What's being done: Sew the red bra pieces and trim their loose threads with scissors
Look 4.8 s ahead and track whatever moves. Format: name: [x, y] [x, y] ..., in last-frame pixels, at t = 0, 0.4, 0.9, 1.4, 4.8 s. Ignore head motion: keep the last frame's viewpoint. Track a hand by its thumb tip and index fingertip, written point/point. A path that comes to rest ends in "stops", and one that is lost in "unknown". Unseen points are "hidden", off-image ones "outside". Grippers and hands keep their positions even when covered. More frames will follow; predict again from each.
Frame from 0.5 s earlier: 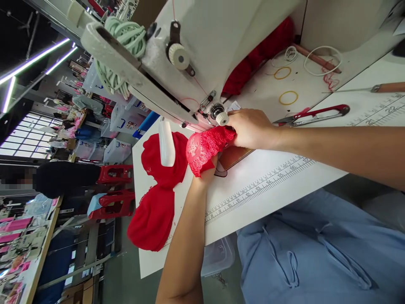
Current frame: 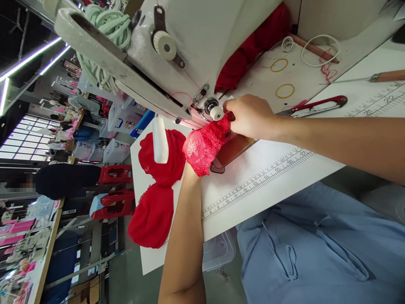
red lace bra piece: [206, 145] [213, 150] [232, 161] [228, 167] [234, 160]
white label strip: [229, 103] [230, 103] [228, 104] [198, 135] hidden
left hand: [203, 138]/[202, 133] [213, 135]/[214, 133] [215, 139]/[218, 145] [209, 140]/[215, 148] [214, 148]/[219, 143]
right hand: [226, 122]/[227, 121] [228, 130]/[227, 132] [223, 126]/[229, 138] [221, 135]/[207, 139] unknown

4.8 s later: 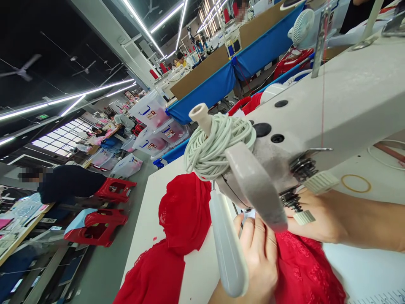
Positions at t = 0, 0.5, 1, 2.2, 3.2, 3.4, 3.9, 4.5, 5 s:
red lace bra piece: [307, 270] [305, 270] [304, 270] [301, 268] [301, 266] [301, 267] [302, 269] outside outside
left hand: [273, 236]/[271, 222] [268, 233]/[269, 220] [266, 231]/[266, 214] [265, 227]/[265, 211] [265, 229]/[264, 212] [265, 230]/[266, 212] [262, 231]/[264, 213] [210, 302]/[227, 293] outside

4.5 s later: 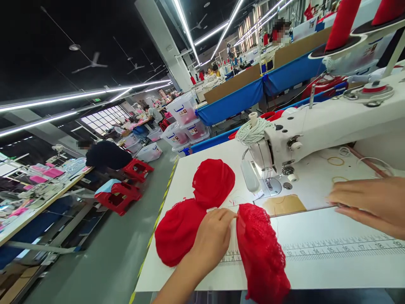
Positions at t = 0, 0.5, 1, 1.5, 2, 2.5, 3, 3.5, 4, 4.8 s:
red lace bra piece: [261, 252] [268, 263] [280, 271] [290, 273] [285, 274] [307, 262] [323, 261] [322, 252] [322, 253] [316, 250]
red-handled scissors: hidden [343, 218] [293, 224] [301, 224] [303, 215] [327, 237] [319, 218] [319, 206] [316, 207] [317, 210]
white label strip: hidden hidden [277, 212] [285, 217] [316, 205] [365, 187] stops
left hand: [227, 220]/[238, 220] [253, 225]/[243, 223] [277, 243]/[260, 201] [285, 247]/[262, 198] [282, 246]/[257, 203] [291, 221]/[275, 217] [291, 217]/[283, 211] [281, 207]/[279, 205] [283, 207]/[282, 201] [279, 206]/[282, 202]

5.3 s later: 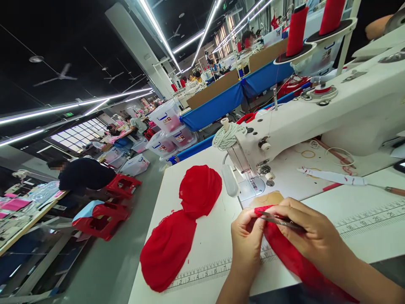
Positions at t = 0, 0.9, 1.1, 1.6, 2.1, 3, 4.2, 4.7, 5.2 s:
red lace bra piece: [288, 249] [286, 249] [286, 249] [287, 249] [282, 236] [304, 246] [291, 238] [301, 241] [302, 244]
red-handled scissors: [282, 222] [274, 214] [273, 215] [274, 216] [300, 247] [291, 198] [315, 219] [297, 230] [304, 219]
left hand: [268, 214]/[272, 216] [265, 213]/[270, 212] [264, 214]/[269, 213] [264, 214]/[270, 214] [258, 211]/[271, 220] [273, 223]/[271, 229] [265, 223]/[267, 234] [272, 223]/[279, 226] [270, 223]/[267, 210]
right hand: [278, 217]/[266, 213] [281, 222]/[271, 209] [281, 224]/[270, 210] [282, 224]/[271, 210] [276, 252]/[285, 237] [274, 202]/[285, 212] [284, 219]/[301, 232] [276, 225]/[281, 225] [280, 217]/[291, 230]

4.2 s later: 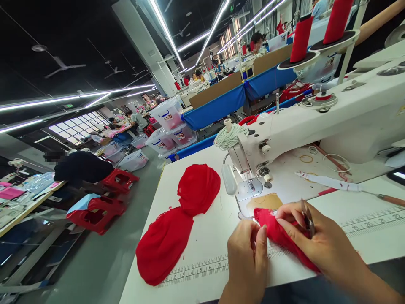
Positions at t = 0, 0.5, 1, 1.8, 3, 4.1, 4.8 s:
red lace bra piece: [285, 236] [294, 240] [294, 243] [288, 243] [293, 245] [283, 240] [288, 251]
red-handled scissors: [308, 220] [290, 230] [298, 219] [295, 217] [296, 234] [292, 230] [291, 224]
left hand: [261, 221]/[261, 232] [267, 221]/[274, 225] [265, 222]/[263, 209] [260, 216]/[260, 216] [265, 220]/[269, 217] [268, 219]/[272, 214] [275, 224]/[270, 216]
right hand: [279, 219]/[295, 231] [271, 224]/[275, 224] [275, 216]/[285, 229] [277, 211]/[287, 222] [279, 226]/[276, 226] [274, 222]/[277, 229] [276, 218]/[276, 227]

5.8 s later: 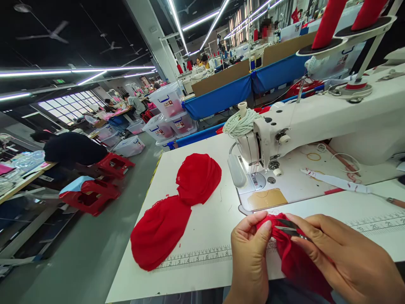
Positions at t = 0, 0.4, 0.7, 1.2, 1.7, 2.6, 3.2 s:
red lace bra piece: [296, 258] [297, 259] [297, 261] [302, 263] [323, 261] [398, 290] outside
red-handled scissors: [294, 230] [292, 227] [288, 227] [312, 241] [353, 234] outside hidden
left hand: [272, 219]/[266, 213] [273, 220]/[267, 214] [277, 224]/[271, 217] [284, 226]/[278, 220] [287, 223]/[279, 216] [311, 249]/[314, 219] [360, 251]/[328, 261]
right hand: [302, 243]/[283, 220] [300, 240]/[282, 217] [300, 239]/[280, 219] [288, 231]/[287, 237] [325, 229]/[314, 220] [385, 244]/[366, 254] outside

